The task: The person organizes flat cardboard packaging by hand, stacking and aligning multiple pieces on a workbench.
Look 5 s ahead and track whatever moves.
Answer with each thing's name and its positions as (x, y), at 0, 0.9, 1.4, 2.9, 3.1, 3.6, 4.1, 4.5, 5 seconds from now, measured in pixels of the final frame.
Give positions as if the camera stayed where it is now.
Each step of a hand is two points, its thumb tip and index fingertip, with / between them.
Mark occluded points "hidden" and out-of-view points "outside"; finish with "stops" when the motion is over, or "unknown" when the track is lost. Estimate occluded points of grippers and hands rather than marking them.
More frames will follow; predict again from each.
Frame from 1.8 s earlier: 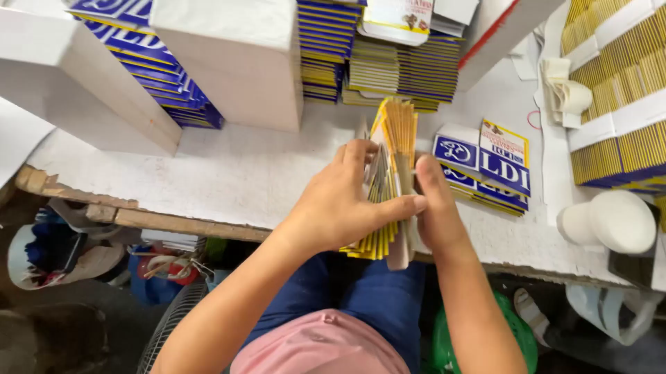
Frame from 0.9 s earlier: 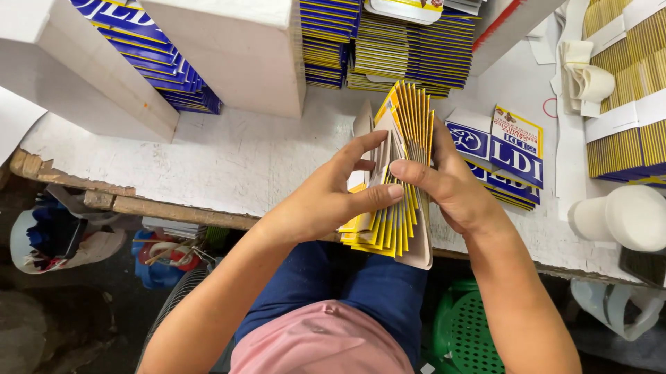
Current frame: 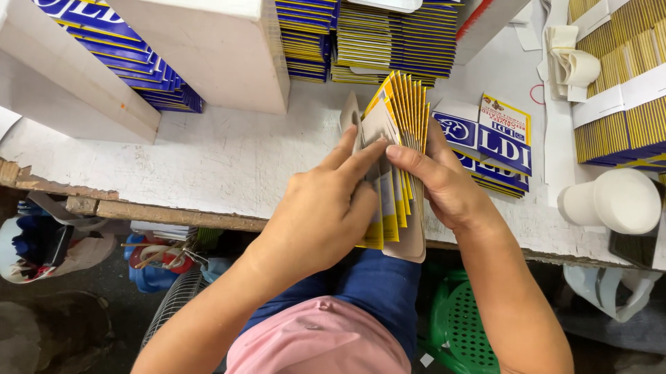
stack of flat LDI cartons: (395, 166) (394, 164) (391, 166) (383, 163) (382, 163) (327, 192) (345, 185) (355, 159) (341, 129)
left hand: (368, 190)/(382, 138) (374, 191)/(376, 128) (393, 196)/(369, 125) (387, 192)/(375, 136) (400, 199)/(369, 139) (281, 210)/(255, 120) (300, 202)/(281, 173) (327, 177)/(282, 126) (333, 189)/(338, 134)
right hand: (395, 150)/(400, 110) (398, 149)/(396, 113) (392, 149)/(393, 113) (403, 151)/(391, 118) (411, 148)/(388, 114) (379, 178)/(392, 152) (363, 205)/(380, 164) (386, 147)/(383, 141) (411, 117)/(427, 98)

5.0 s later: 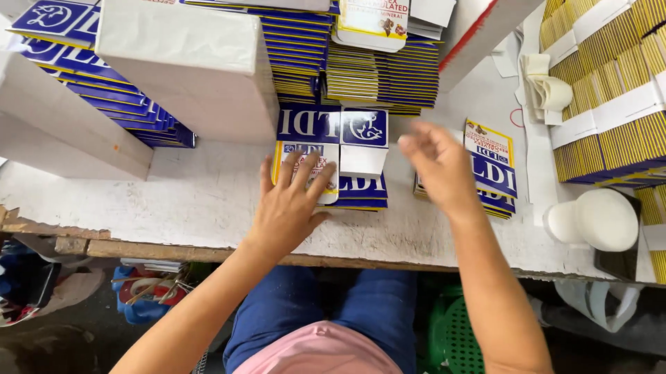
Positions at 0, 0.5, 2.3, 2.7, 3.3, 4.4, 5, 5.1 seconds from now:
stack of flat LDI cartons: (481, 171) (481, 171) (456, 190) (471, 185) (482, 184) (475, 166) (475, 173) (493, 177)
thin bunch of flat LDI cartons: hidden (82, 17) (82, 17) (82, 17) (82, 17) (97, 47) outside outside
left hand: (329, 218)/(332, 165) (306, 244)/(289, 200) (423, 249)/(419, 216) outside (25, 41)/(51, 67) (38, 59)/(44, 63) (29, 40)/(35, 24) (50, 82)/(54, 61)
right hand: (401, 147)/(414, 126) (358, 46)/(359, 4) (482, 204)/(507, 181) (493, 202)/(517, 189) (504, 206)/(515, 196) (489, 187)/(504, 168) (490, 196)/(522, 167) (513, 199)/(533, 167)

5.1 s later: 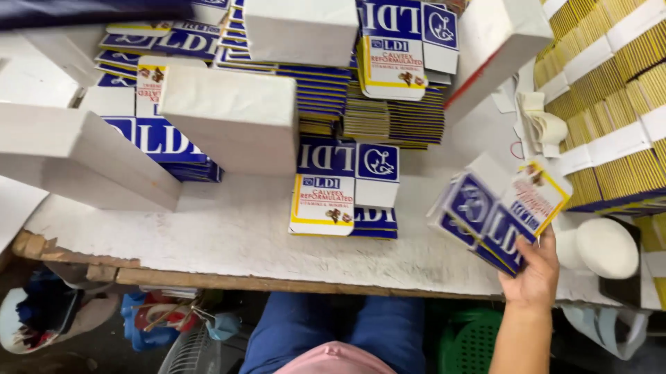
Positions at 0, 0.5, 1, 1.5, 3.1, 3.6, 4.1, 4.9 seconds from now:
stack of flat LDI cartons: (499, 215) (494, 283) (497, 265) (476, 268) (496, 264) (462, 288) (477, 250) (518, 254)
thin bunch of flat LDI cartons: (99, 10) (459, 271) hidden hidden hidden hidden hidden hidden
left hand: (91, 132)/(95, 113) (476, 270)/(471, 259) (488, 291)/(464, 219) (489, 292)/(453, 246) (504, 267)/(496, 222) (504, 265)/(495, 219) (503, 245)/(494, 204) (513, 263)/(493, 200)
right hand: (520, 237)/(538, 206) (518, 288)/(519, 242) (572, 291)/(607, 264) (556, 270)/(546, 257) (626, 292)/outside unknown

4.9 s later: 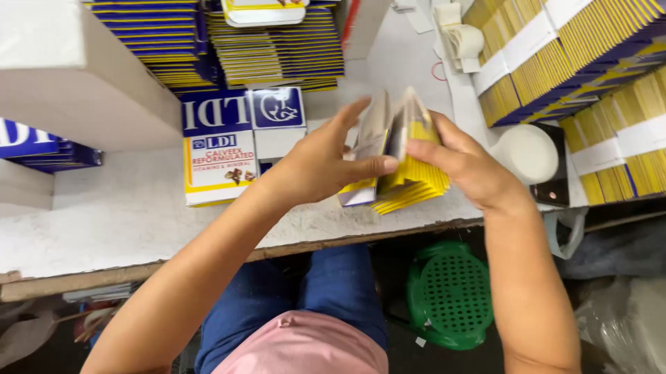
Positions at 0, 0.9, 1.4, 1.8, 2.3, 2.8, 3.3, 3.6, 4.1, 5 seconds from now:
stack of flat LDI cartons: (398, 156) (400, 159) (407, 161) (411, 161) (413, 159) (419, 155) (423, 148) (427, 150) (430, 151) (434, 151)
left hand: (386, 164)/(368, 105) (386, 154)/(369, 121) (406, 160)/(382, 127) (388, 154)/(389, 110) (410, 169)/(395, 122) (424, 175)/(400, 134) (436, 174)/(410, 124) (449, 183)/(428, 111) (429, 169)/(413, 126) (426, 201)/(413, 128)
right hand: (410, 143)/(399, 111) (415, 140)/(400, 122) (427, 137)/(404, 134) (433, 137)/(411, 130) (436, 132)/(413, 129) (443, 127)/(422, 122) (453, 122)/(422, 120) (451, 128)/(428, 121) (453, 130)/(432, 126) (434, 137)/(415, 130)

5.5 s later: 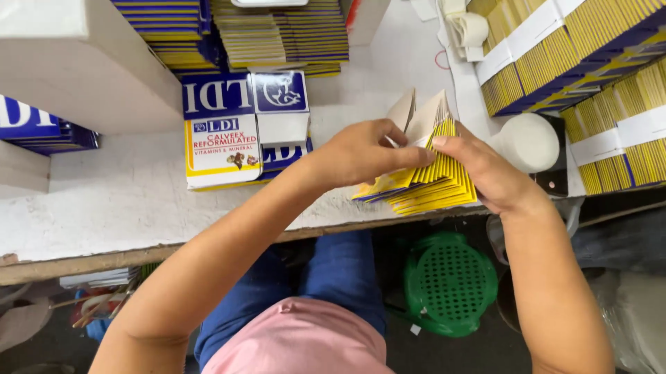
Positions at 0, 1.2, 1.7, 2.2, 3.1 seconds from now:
stack of flat LDI cartons: (427, 161) (426, 165) (428, 165) (464, 167) (418, 164)
small stack of flat LDI cartons: hidden hidden hidden (396, 151) (237, 146)
left hand: (425, 163)/(398, 148) (436, 159)/(419, 128) (436, 160)/(424, 115) (354, 181)/(348, 110) (200, 144)/(201, 133)
right hand: (439, 142)/(417, 128) (444, 136)/(413, 130) (448, 135)/(421, 135) (492, 147)/(471, 138) (461, 149)/(442, 145)

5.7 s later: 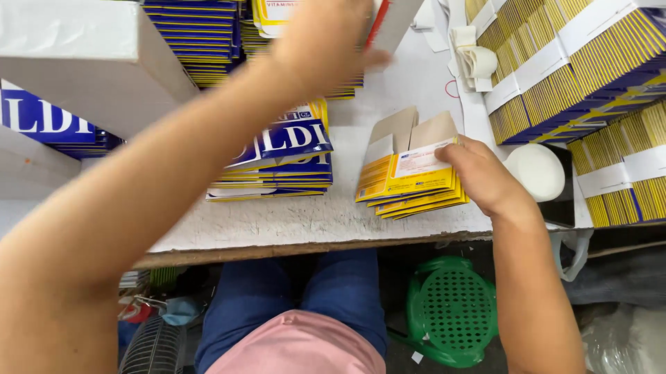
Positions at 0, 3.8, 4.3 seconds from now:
right hand: (444, 151)/(427, 148) (433, 168)/(419, 158) (438, 167)/(423, 159)

